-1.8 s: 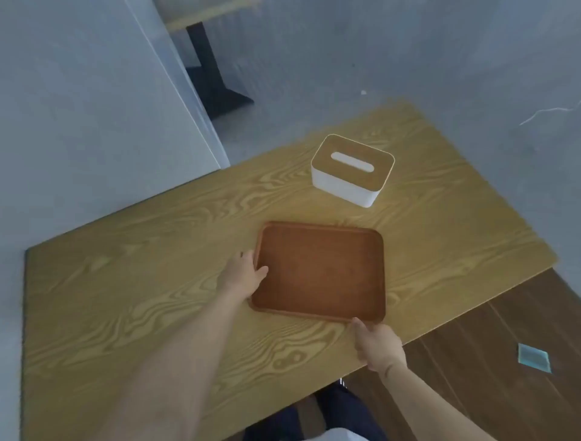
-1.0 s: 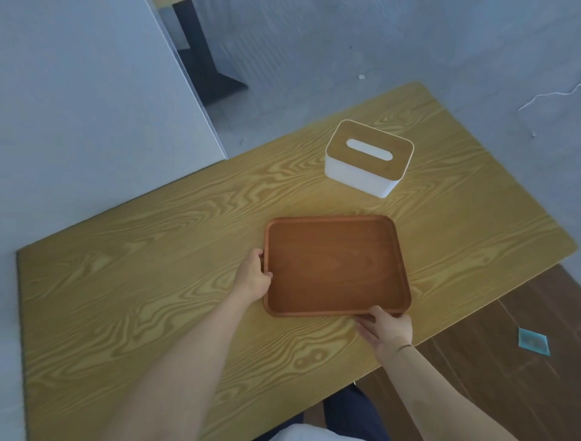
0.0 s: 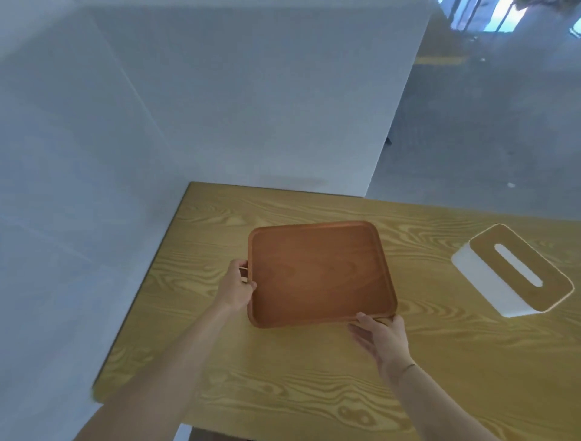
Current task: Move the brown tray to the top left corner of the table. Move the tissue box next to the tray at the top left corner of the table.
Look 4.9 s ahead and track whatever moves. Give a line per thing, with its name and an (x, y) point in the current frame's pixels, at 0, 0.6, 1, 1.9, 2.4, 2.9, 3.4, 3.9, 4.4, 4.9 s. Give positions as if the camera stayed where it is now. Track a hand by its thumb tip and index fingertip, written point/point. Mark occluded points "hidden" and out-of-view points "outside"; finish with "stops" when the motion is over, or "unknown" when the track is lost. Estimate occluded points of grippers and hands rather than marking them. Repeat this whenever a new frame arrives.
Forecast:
brown wooden tray: (320, 274) (302, 235) (311, 223) (312, 221) stops
white tissue box with wooden lid: (513, 270) (513, 270) (513, 270) (513, 270) (513, 270) (513, 270) (513, 270) (513, 270) (499, 269) (496, 270)
left hand: (251, 284)/(247, 266) (248, 239)/(247, 225) (261, 224)/(260, 212) (264, 222)/(264, 217) (269, 222)/(263, 208) (330, 261)/(327, 242) (419, 294)/(412, 260) (464, 273)/(491, 231) (473, 269)/(519, 228) (475, 269)/(525, 230)
right hand: (357, 316)/(374, 310) (328, 275)/(334, 273) (336, 259)/(341, 261) (336, 252)/(354, 270) (349, 263)/(364, 267) (408, 290)/(420, 281) (547, 353)/(557, 336) (545, 323)/outside (509, 302)/(562, 264) (509, 300)/(554, 257)

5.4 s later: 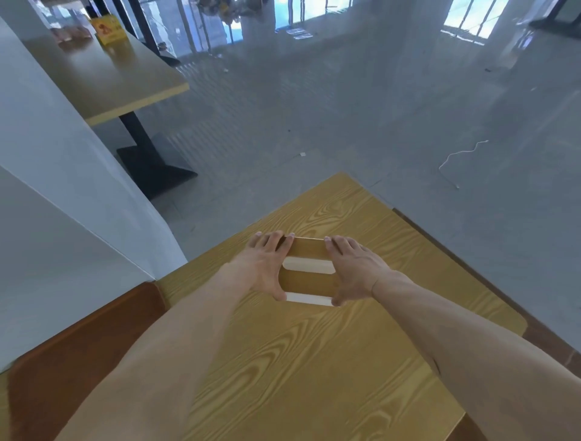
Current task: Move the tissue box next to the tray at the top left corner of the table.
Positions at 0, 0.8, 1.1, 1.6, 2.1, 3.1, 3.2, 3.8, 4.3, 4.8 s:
white tissue box with wooden lid: (309, 269) (245, 339) (171, 424) outside outside outside outside outside outside outside
left hand: (289, 297)/(293, 229) (232, 409)/(196, 308) outside/(82, 426) outside outside outside outside outside outside outside
right hand: (331, 302)/(326, 232) (289, 387)/(245, 287) outside/(147, 378) outside outside outside outside outside outside outside

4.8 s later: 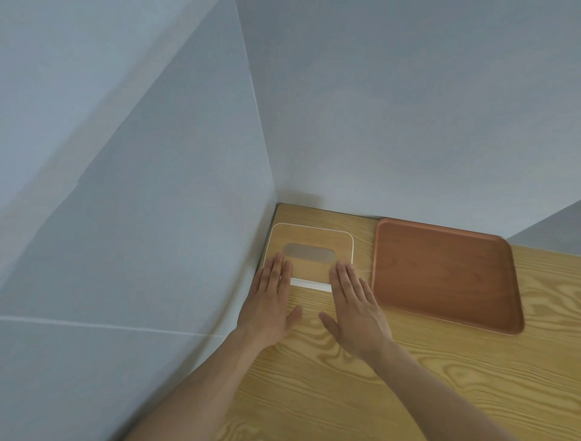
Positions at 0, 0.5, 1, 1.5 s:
white tissue box with wooden lid: (309, 256) (304, 231) (305, 217) (306, 215)
left hand: (302, 303)/(285, 259) (295, 278)/(282, 230) (294, 264)/(284, 215) (295, 261)/(285, 212)
right hand: (319, 310)/(336, 268) (313, 277)/(328, 237) (316, 261)/(328, 222) (317, 259)/(329, 221)

